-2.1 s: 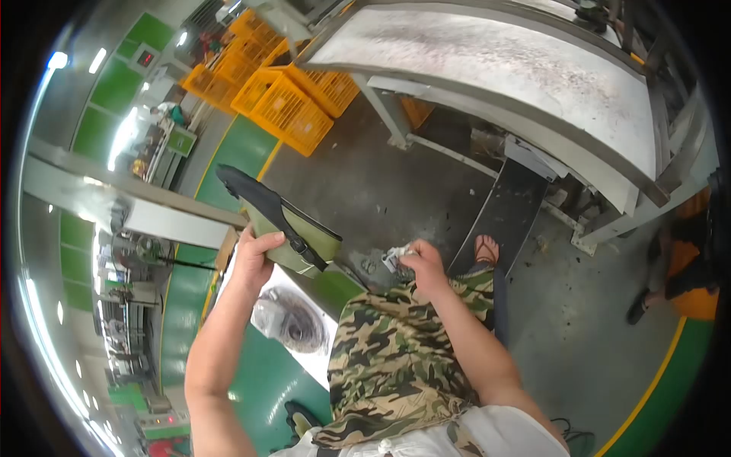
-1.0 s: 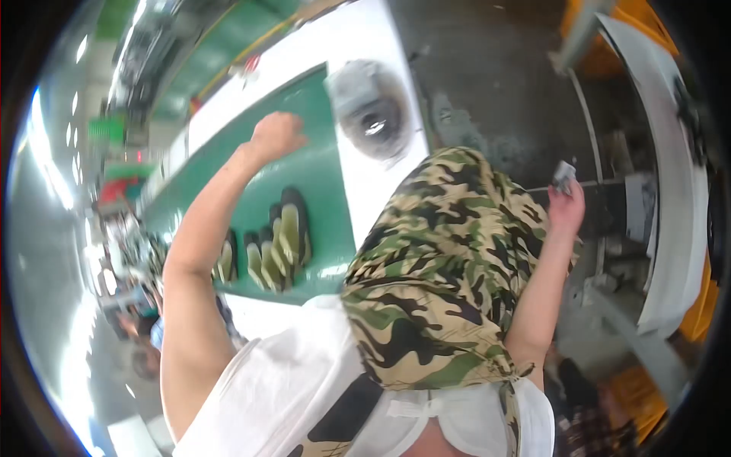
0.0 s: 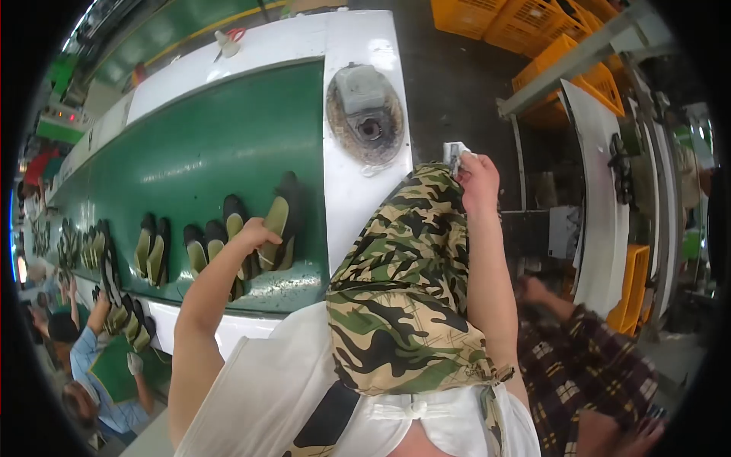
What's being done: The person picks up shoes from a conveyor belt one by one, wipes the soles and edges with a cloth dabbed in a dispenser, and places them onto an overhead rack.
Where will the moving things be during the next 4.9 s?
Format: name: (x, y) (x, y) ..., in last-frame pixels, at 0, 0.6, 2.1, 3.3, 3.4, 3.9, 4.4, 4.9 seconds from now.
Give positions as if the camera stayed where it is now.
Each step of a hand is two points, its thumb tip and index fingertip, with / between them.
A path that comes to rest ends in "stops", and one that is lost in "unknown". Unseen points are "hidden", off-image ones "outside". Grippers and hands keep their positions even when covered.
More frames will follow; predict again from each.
small white-grey cloth: (455, 157) (436, 149) (526, 200) (521, 203) (518, 204) (495, 171) (377, 135) (408, 130)
olive and black shoe: (279, 223) (362, 177) (514, 175) hidden hidden hidden hidden hidden
olive and black shoe: (236, 227) (236, 227) (236, 227) (236, 227) (236, 227) (256, 226) (277, 151) (347, 155)
left hand: (279, 243)/(275, 230) (373, 163)/(383, 143) (483, 168)/(487, 153) (538, 105)/(538, 87) (356, 135)/(348, 117) (265, 241)/(256, 240) (297, 179)/(287, 144) (375, 192)/(373, 157)
right hand: (465, 153)/(467, 157) (442, 149)/(449, 153) (529, 207)/(537, 208) (527, 207)/(528, 210) (524, 206)/(525, 208) (504, 171)/(503, 171) (385, 131)/(392, 133) (416, 123)/(421, 128)

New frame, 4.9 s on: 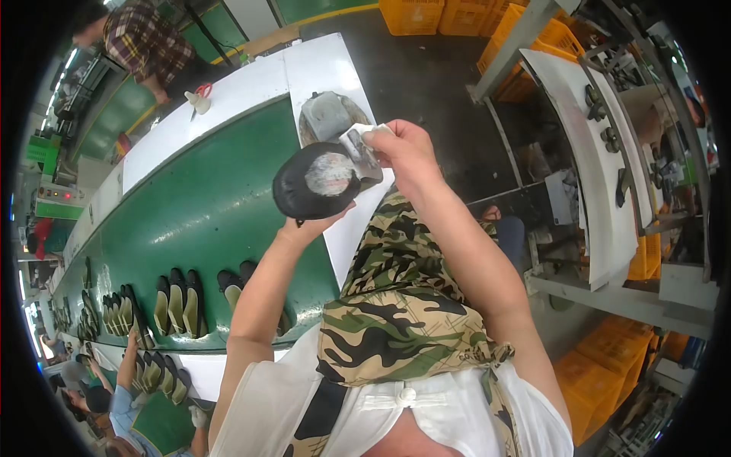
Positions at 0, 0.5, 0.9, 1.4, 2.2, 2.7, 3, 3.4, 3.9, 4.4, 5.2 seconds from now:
small white-grey cloth: (363, 144) (388, 73) (435, 100) (518, 187) (520, 195) (506, 188) (498, 192) (481, 162) (392, 134) (380, 165) (401, 72)
olive and black shoe: (321, 179) (365, 167) (413, 181) (497, 142) hidden hidden hidden hidden hidden hidden hidden
olive and black shoe: (249, 275) (249, 275) (249, 275) (249, 275) (249, 275) (249, 275) (249, 275) (279, 291) (242, 223) (319, 210) (385, 174)
left hand: (353, 206)/(344, 175) (367, 223)/(372, 175) (398, 212)/(412, 177) (482, 146)/(476, 125) unknown
right hand: (368, 136)/(375, 138) (390, 77)/(403, 78) (445, 104)/(456, 107) (523, 192)/(530, 192) (523, 195)/(526, 199) (510, 191)/(512, 192) (507, 191)/(505, 189) (489, 161)/(486, 158) (402, 130)/(407, 129) (384, 162)/(392, 159) (412, 78)/(428, 78)

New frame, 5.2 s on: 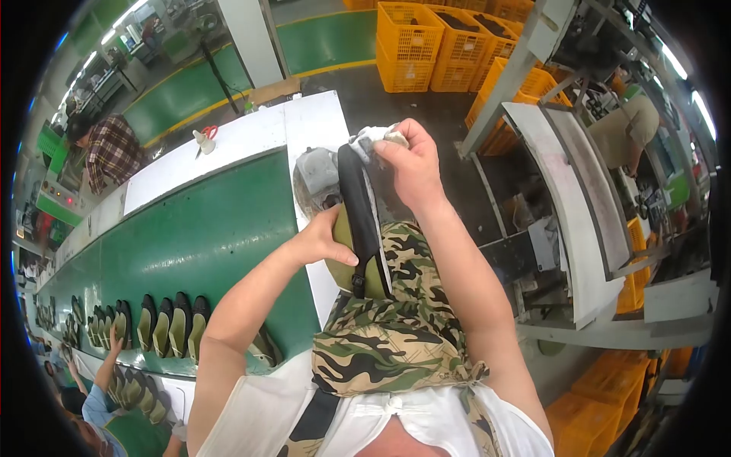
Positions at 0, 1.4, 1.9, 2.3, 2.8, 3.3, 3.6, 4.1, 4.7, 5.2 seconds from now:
small white-grey cloth: (372, 141) (488, 247) (461, 232) (438, 220) (411, 206) (328, 201) (326, 203) (335, 204) (319, 201) (321, 208)
olive and black shoe: (359, 223) (616, 56) hidden hidden hidden hidden hidden hidden hidden hidden
olive and black shoe: (263, 345) (263, 345) (263, 345) (263, 345) (263, 345) (248, 293) (245, 287) (238, 256) (269, 240) (298, 240)
left hand: (358, 262)/(363, 208) (618, 106)/(623, 51) unknown
right hand: (381, 146)/(394, 145) (492, 247)/(496, 249) unknown

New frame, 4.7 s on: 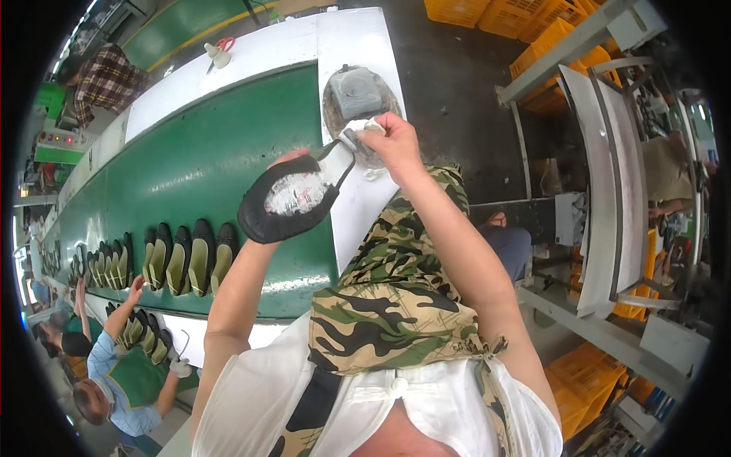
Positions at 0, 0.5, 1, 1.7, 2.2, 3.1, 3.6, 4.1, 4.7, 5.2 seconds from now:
small white-grey cloth: (360, 134) (368, 150) (426, 92) (509, 166) (549, 197) (529, 191) (511, 195) (456, 143) (390, 144) (388, 118)
olive and black shoe: (297, 193) (330, 186) (375, 161) (467, 164) (555, 122) hidden hidden hidden hidden hidden
olive and black shoe: (224, 257) (224, 257) (224, 257) (224, 257) (224, 257) (224, 257) (224, 257) (245, 230) (322, 181) (356, 159)
left hand: (323, 192)/(308, 157) (348, 193)/(337, 159) (373, 219)/(372, 162) (459, 155)/(467, 148) (564, 115)/(556, 107) (593, 100)/(599, 89) (233, 257)/(222, 259) (249, 240)/(249, 227) (351, 210)/(351, 180) (374, 200)/(376, 161)
right hand: (360, 134)/(368, 132) (368, 150)/(374, 143) (414, 90)/(426, 88) (513, 171)/(521, 172) (549, 201)/(552, 205) (532, 196)/(534, 193) (516, 194)/(516, 191) (459, 140)/(464, 140) (393, 140)/(401, 141) (391, 114)/(402, 114)

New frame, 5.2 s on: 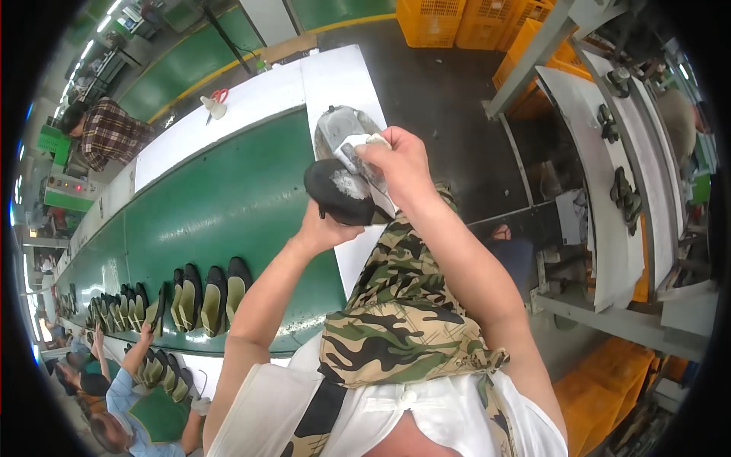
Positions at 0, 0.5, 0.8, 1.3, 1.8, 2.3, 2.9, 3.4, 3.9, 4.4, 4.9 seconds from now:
small white-grey cloth: (359, 151) (375, 128) (426, 188) (520, 209) (520, 209) (513, 208) (498, 214) (457, 169) (378, 182) (390, 174) (438, 125)
olive and black shoe: (342, 192) (377, 212) (404, 201) (471, 142) (672, 103) hidden hidden hidden hidden hidden hidden
olive and black shoe: (238, 288) (238, 288) (238, 288) (238, 288) (238, 288) (238, 288) (238, 288) (251, 256) (308, 222) (354, 203) (411, 205)
left hand: (362, 227)/(359, 192) (364, 242)/(388, 199) (387, 214)/(408, 189) (449, 138)/(452, 127) (659, 92)/(657, 74) (620, 110)/(632, 90) (255, 307)/(239, 307) (260, 270)/(255, 259) (338, 226)/(326, 196) (369, 218)/(364, 189) (400, 241)/(418, 195)
right hand: (360, 147)/(370, 145) (383, 132)/(395, 131) (432, 189)/(441, 186) (523, 213)/(527, 213) (523, 210)/(523, 210) (516, 209)/(520, 213) (503, 212)/(504, 211) (458, 168)/(463, 167) (381, 177)/(388, 175) (395, 168)/(402, 167) (446, 128)/(457, 129)

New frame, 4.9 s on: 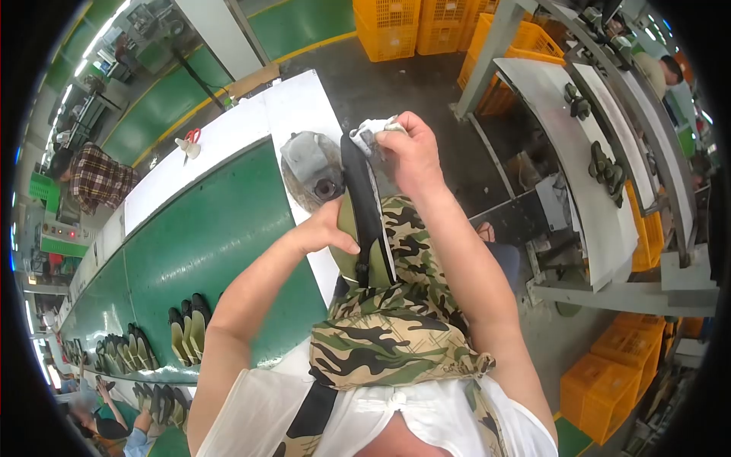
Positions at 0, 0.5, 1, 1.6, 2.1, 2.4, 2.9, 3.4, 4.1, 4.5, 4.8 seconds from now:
small white-grey cloth: (372, 134) (426, 202) (495, 213) (490, 211) (488, 210) (477, 215) (469, 200) (407, 186) (365, 195) (353, 194) (349, 159)
olive and black shoe: (363, 214) (393, 218) (462, 129) (641, 18) hidden hidden hidden hidden hidden hidden hidden
olive and black shoe: (224, 323) (224, 323) (224, 323) (224, 323) (224, 323) (224, 323) (244, 324) (256, 274) (323, 247) (344, 230) (356, 224)
left hand: (357, 248)/(372, 204) (390, 219)/(400, 203) (471, 130)/(465, 114) unknown
right hand: (381, 135)/(392, 134) (434, 205)/(441, 201) (498, 216)/(503, 217) (493, 213)/(496, 214) (492, 212)/(498, 213) (484, 213)/(485, 211) (477, 197)/(474, 194) (410, 180)/(413, 179) (368, 193)/(373, 192) (354, 191)/(361, 187) (355, 157)/(363, 155)

